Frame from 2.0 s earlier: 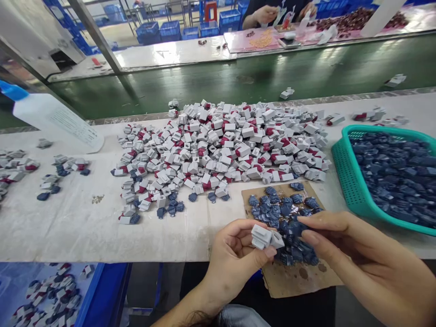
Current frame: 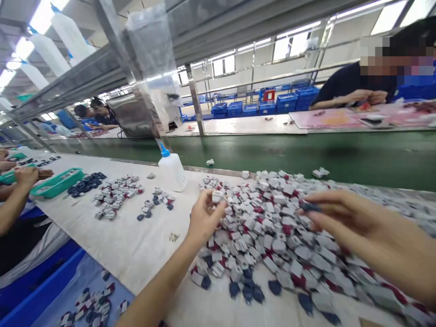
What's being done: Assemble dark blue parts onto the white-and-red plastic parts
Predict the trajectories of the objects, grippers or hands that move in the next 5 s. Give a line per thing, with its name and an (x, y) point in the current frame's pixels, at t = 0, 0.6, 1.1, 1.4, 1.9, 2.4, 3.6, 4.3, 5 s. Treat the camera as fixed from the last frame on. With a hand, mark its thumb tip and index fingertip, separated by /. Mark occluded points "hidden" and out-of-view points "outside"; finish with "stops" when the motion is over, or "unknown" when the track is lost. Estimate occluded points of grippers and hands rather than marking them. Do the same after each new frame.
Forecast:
white-and-red plastic part: (218, 197) (194, 190) (197, 190) (196, 189) (196, 189) (201, 186) (238, 157) outside hidden
dark blue plastic part: (310, 207) hidden hidden hidden hidden hidden outside outside hidden
white-and-red plastic part: (211, 163) (195, 159) (253, 149) (279, 164) (275, 172) hidden hidden hidden hidden
left hand: (224, 202)/(221, 199) (200, 187)/(197, 188) (201, 188)/(201, 190) (201, 187)/(199, 189) (201, 188)/(200, 190) (206, 183)/(205, 182) (246, 157)/(241, 159) outside unknown
right hand: (305, 217)/(300, 205) (195, 161)/(198, 159) (250, 150)/(256, 149) (274, 158)/(277, 162) (269, 163)/(272, 167) (261, 166)/(265, 171) outside outside unknown

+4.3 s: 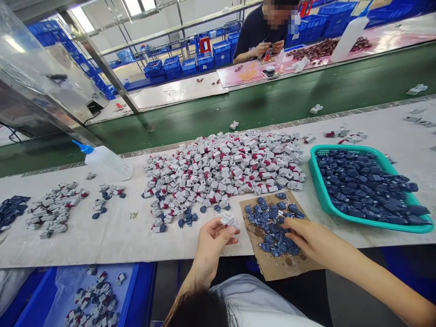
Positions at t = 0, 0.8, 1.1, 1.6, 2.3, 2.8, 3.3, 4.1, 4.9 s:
white-and-red plastic part: (229, 221) (251, 227) (255, 241) (253, 246) (171, 226) (192, 225) (189, 222) (227, 229) (234, 230)
dark blue plastic part: (282, 226) (269, 228) (270, 241) (266, 242) (217, 218) stops
dark blue plastic part: hidden hidden hidden hidden hidden hidden (343, 186) (292, 231) (280, 225)
left hand: (238, 226)/(233, 222) (264, 237)/(251, 231) (266, 249)/(256, 240) (255, 248)/(256, 239) (178, 226)/(173, 228) (197, 227)/(191, 227) (197, 223)/(190, 224) (233, 231)/(226, 230) (238, 234)/(233, 229)
right hand: (284, 229)/(285, 235) (275, 236)/(267, 227) (277, 244)/(279, 254) (274, 242)/(270, 249) (220, 218)/(214, 220) (325, 192)/(327, 187) (345, 190)/(338, 184) (293, 234)/(286, 229) (290, 230)/(290, 233)

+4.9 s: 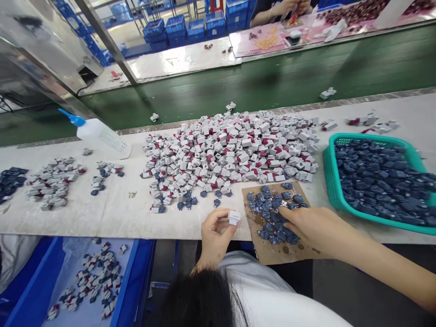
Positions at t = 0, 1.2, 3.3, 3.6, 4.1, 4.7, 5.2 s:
white-and-red plastic part: (234, 217) (248, 239) hidden hidden hidden hidden hidden
dark blue plastic part: (281, 214) (259, 236) hidden hidden hidden hidden hidden
left hand: (238, 221)/(233, 215) (253, 246)/(247, 238) (117, 202)/(108, 198) (186, 167)/(176, 149) (201, 132)/(202, 126) (203, 123)/(195, 112) (222, 100)/(218, 98)
right hand: (291, 220)/(291, 223) (255, 240)/(272, 244) (181, 108)/(181, 105) (222, 143)/(218, 136) (222, 145)/(218, 141) (225, 143)/(217, 142) (224, 143)/(215, 138)

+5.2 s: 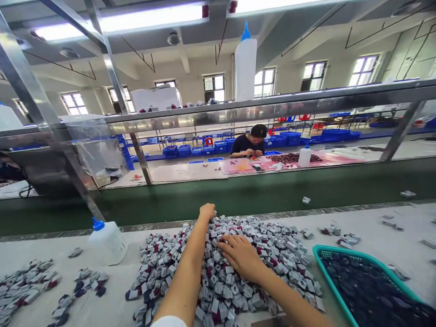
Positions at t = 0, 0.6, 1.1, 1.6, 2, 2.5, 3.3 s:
white-and-red plastic part: (213, 214) (215, 322) outside outside outside outside outside
dark blue plastic part: hidden hidden (356, 304) (362, 317) outside outside outside
left hand: (220, 209)/(217, 206) (220, 326)/(218, 319) outside outside outside outside outside
right hand: (225, 253)/(216, 246) (366, 307)/(354, 292) (364, 310)/(353, 302) (362, 326)/(352, 308) outside outside outside

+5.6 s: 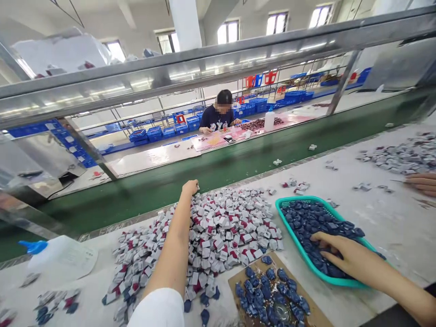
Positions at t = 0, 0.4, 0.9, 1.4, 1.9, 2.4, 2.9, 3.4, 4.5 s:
white-and-red plastic part: (197, 186) (184, 195) outside (245, 324) (245, 324) (241, 321) outside outside outside
dark blue plastic part: hidden hidden hidden hidden (321, 253) (283, 315) (278, 312) (278, 315) outside
left hand: (203, 181)/(200, 180) (187, 195)/(187, 197) (232, 322)/(230, 304) (248, 320)/(245, 303) (248, 322)/(245, 305) (248, 322)/(243, 307) (249, 326)/(242, 309) outside/(246, 316) outside

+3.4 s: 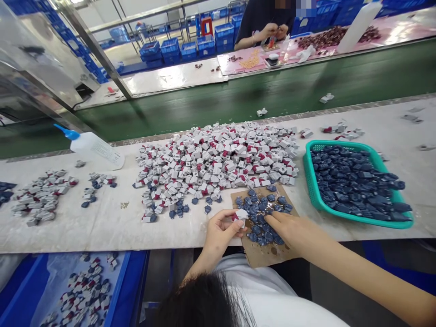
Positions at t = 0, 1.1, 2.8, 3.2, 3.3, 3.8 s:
white-and-red plastic part: (240, 216) (251, 219) hidden hidden hidden hidden
white-and-red plastic part: hidden hidden (210, 120) (204, 103) (199, 131) (228, 216)
dark blue plastic part: hidden hidden (329, 209) (280, 214) (271, 220) (274, 221)
left hand: (245, 219)/(239, 212) (259, 228)/(248, 219) (214, 120)/(211, 118) (204, 109)/(205, 108) (205, 137)/(202, 130) (233, 220)/(228, 215)
right hand: (284, 227)/(270, 227) (267, 227)/(264, 229) (322, 217)/(314, 211) (283, 217)/(276, 215) (279, 222)/(269, 221) (281, 224)/(280, 231)

